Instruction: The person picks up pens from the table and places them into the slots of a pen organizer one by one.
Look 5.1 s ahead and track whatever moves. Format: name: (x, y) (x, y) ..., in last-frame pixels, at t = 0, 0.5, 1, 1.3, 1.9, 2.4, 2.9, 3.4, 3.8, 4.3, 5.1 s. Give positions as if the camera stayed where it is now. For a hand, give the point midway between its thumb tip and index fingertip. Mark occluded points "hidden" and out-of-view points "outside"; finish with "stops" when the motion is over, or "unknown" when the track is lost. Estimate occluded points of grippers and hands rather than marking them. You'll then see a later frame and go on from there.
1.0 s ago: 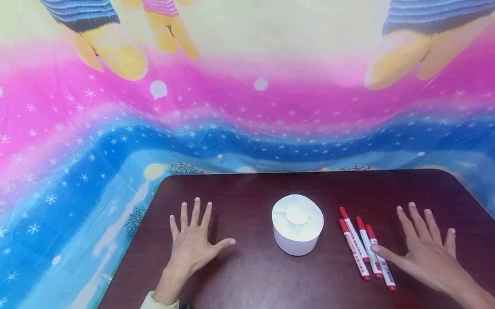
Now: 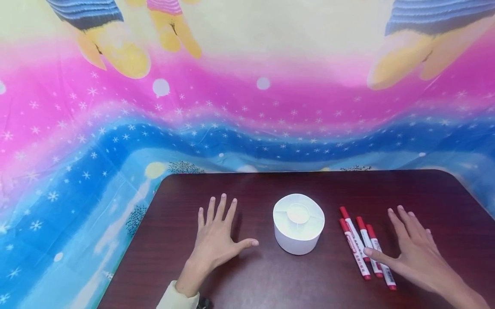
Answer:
white marker with red cap: (381, 258) (381, 258) (381, 258) (381, 258) (381, 258) (381, 258) (381, 258) (381, 258) (381, 258) (382, 256) (385, 249)
right hand: (384, 228) (384, 226) (380, 228) (379, 230) (380, 231) (382, 234) (383, 237) (380, 241) (378, 241) (378, 242) (385, 236)

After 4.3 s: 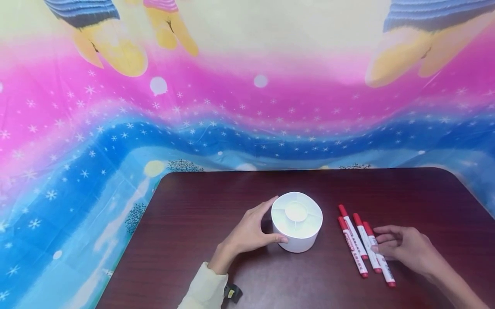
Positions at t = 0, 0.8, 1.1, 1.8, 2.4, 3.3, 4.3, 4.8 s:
white marker with red cap: (380, 254) (383, 247) (381, 244) (371, 233) (356, 225) (344, 212) (335, 193) (329, 192)
right hand: (376, 240) (383, 234) (382, 231) (371, 221) (358, 213) (349, 199) (341, 183) (334, 183)

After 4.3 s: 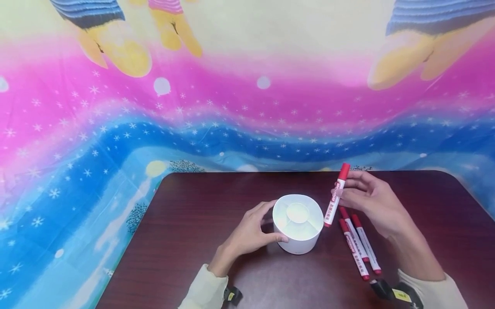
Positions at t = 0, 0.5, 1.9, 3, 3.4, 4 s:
white marker with red cap: (336, 195) (331, 193) (328, 200) (323, 205) (286, 199) (286, 199)
right hand: (342, 185) (336, 185) (333, 189) (328, 199) (331, 198) (342, 196)

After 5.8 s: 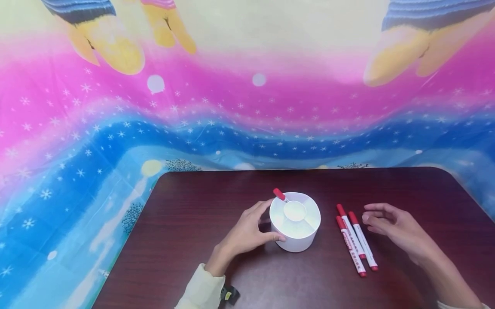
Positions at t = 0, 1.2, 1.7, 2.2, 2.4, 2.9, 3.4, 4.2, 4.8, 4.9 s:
white marker with red cap: (363, 241) (363, 241) (363, 241) (363, 241) (363, 241) (363, 241) (369, 237) (363, 227) (357, 220) (356, 219)
right hand: (367, 214) (367, 218) (367, 220) (362, 226) (361, 227) (360, 228) (366, 225) (363, 214) (359, 208) (359, 206)

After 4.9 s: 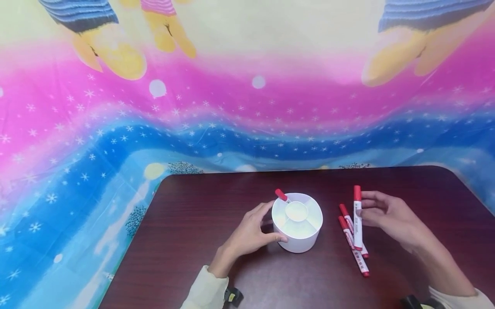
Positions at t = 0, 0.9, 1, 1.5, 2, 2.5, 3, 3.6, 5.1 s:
white marker with red cap: (357, 218) (343, 202) (342, 200) (337, 195) (332, 193) (333, 194) (330, 194) (327, 196) (320, 200)
right hand: (360, 205) (349, 188) (349, 186) (343, 182) (339, 179) (339, 181) (337, 183) (335, 185) (324, 191)

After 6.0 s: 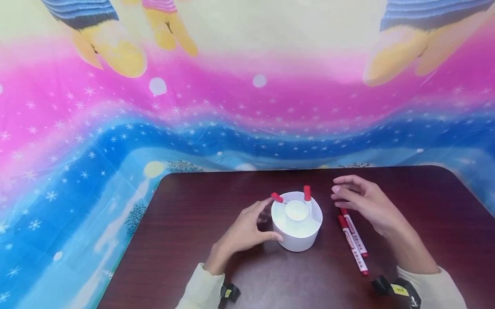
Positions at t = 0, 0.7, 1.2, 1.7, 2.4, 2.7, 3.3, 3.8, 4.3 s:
white marker with red cap: (280, 200) (279, 221) stops
white marker with red cap: (308, 202) (285, 197) stops
white marker with red cap: (354, 233) (354, 233) (354, 233) (354, 233) (354, 233) (353, 230) (356, 228) (348, 220) (343, 213)
right hand: (337, 187) (356, 197) (358, 204) (360, 208) (355, 216) (352, 219) (356, 217) (348, 210) (345, 202)

